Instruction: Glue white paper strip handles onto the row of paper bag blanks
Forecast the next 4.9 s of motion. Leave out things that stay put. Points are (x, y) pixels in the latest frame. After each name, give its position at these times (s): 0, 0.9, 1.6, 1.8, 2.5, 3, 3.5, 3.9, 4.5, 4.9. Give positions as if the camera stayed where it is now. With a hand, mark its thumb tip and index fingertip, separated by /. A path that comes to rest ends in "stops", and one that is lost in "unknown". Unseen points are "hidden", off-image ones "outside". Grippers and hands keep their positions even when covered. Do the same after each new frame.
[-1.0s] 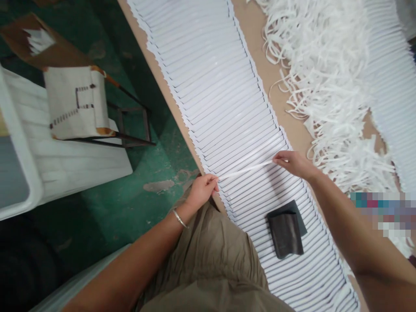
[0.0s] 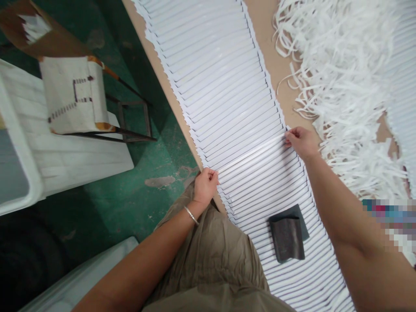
white paper strip: hidden hidden hidden hidden hidden (323, 132) (263, 187) (243, 171) (246, 153) (244, 151)
left hand: (217, 173)/(216, 178) (218, 174)/(216, 178) (217, 173)/(215, 177) (217, 173)/(215, 178) (217, 172)/(214, 175) (219, 177)/(219, 175) (257, 188)/(257, 194) (216, 181)/(214, 185) (209, 171)/(210, 175) (210, 171)/(209, 175)
right hand: (284, 133)/(287, 136) (283, 132)/(285, 134) (284, 131)/(285, 134) (283, 131)/(284, 134) (285, 132)/(286, 131) (325, 137)/(323, 136) (272, 189)/(272, 193) (273, 164)/(278, 168) (279, 138)/(283, 140) (278, 132)/(281, 133)

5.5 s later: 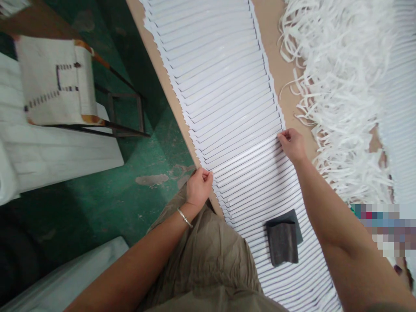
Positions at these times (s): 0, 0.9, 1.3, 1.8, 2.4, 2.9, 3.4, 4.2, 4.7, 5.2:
white paper strip: hidden hidden hidden hidden (319, 174) (314, 185) (252, 204) (256, 169) (254, 165) (256, 164)
left hand: (211, 173)/(209, 178) (211, 173)/(208, 178) (210, 173)/(207, 174) (211, 173)/(206, 174) (203, 180)/(197, 180) (221, 191)/(216, 186) (256, 211)/(249, 213) (222, 184)/(217, 188) stops
right hand: (279, 136)/(281, 137) (279, 135)/(280, 138) (279, 135)/(280, 138) (280, 136)/(281, 136) (327, 176)/(322, 174) (312, 188)/(310, 188) (245, 210)/(246, 200) (294, 156)/(291, 159) (292, 148)/(289, 150) (295, 148)/(293, 150)

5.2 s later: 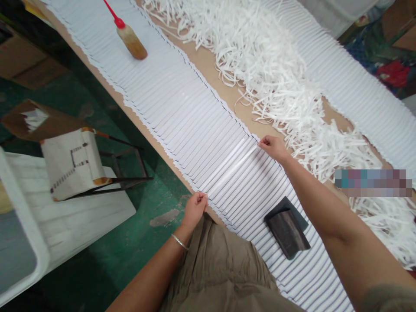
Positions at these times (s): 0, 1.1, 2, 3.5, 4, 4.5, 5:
white paper strip: (233, 169) (225, 159) (222, 158) hidden hidden hidden hidden
white paper strip: hidden hidden hidden outside outside outside (275, 230)
left hand: (209, 196)/(206, 200) (198, 188)/(199, 191) (198, 184)/(198, 188) unknown
right hand: (259, 145)/(260, 146) (247, 136)/(249, 137) (245, 133)/(247, 136) outside outside outside/(345, 311) (269, 236)/(261, 238)

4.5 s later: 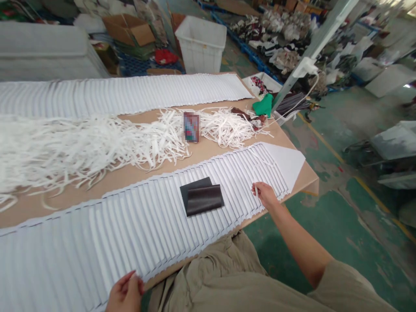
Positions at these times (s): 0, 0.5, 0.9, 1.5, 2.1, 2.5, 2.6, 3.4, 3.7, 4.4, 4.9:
white paper strip: (255, 191) (144, 247) (115, 258) (119, 253) (106, 262) (105, 234) (105, 235) (119, 228) (125, 225) (139, 218) (158, 240)
left hand: (142, 269)/(140, 269) (131, 240)/(140, 230) (105, 269)/(120, 262) (106, 266)/(115, 267) (90, 256)/(104, 254) (79, 237)/(95, 237) (79, 238)/(94, 239) (97, 234)/(102, 227) (103, 222)/(94, 217) (103, 219)/(107, 212) (98, 248)/(98, 237)
right hand: (253, 184)/(253, 186) (141, 260)/(152, 261) (101, 269)/(112, 256) (110, 259)/(115, 260) (94, 221)/(106, 219) (85, 237)/(90, 229) (81, 238)/(94, 229) (89, 210)/(96, 208) (89, 210)/(96, 208) (89, 184)/(89, 181) (96, 186)/(102, 184)

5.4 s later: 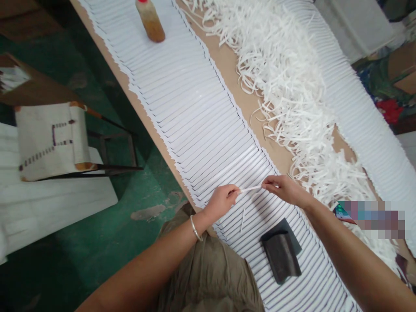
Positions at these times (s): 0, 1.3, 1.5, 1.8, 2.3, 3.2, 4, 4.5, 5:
white paper strip: (250, 188) (224, 165) (224, 164) (223, 165) (223, 165) (226, 169) hidden hidden hidden
white paper strip: hidden hidden hidden hidden hidden (273, 138) (222, 183) (225, 164) (224, 161)
left hand: (239, 192)/(240, 198) (197, 189)/(196, 194) (197, 189)/(196, 193) (196, 188)/(196, 193) (196, 188)/(195, 194) (200, 196)/(199, 201) (191, 194)/(189, 200) (195, 189)/(194, 195) (194, 186)/(193, 191)
right hand: (263, 186)/(264, 190) (252, 143)/(255, 145) (252, 142)/(255, 144) (252, 142)/(254, 144) (251, 143)/(253, 144) (277, 143)/(276, 144) (257, 177)/(263, 182) (254, 144)/(256, 147) (252, 140)/(254, 141)

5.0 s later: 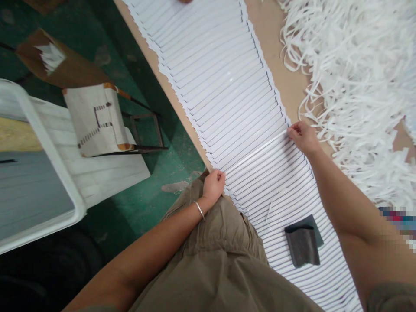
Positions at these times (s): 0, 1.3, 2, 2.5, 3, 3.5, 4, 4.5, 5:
white paper strip: hidden hidden hidden hidden (310, 104) (284, 165) (275, 168) (274, 160) (273, 166)
left hand: (224, 175)/(224, 180) (224, 175)/(223, 179) (223, 173)/(223, 178) (224, 173)/(222, 178) (230, 173)/(227, 180) (283, 191)/(287, 189) (279, 191)/(278, 190) (279, 191)/(276, 190) (270, 186)/(267, 186)
right hand: (289, 130)/(291, 131) (287, 127)/(287, 128) (285, 128)/(287, 129) (286, 127)/(287, 128) (310, 120)/(309, 120) (293, 193)/(292, 195) (282, 195)/(285, 197) (282, 187)/(288, 193) (270, 183)/(275, 188)

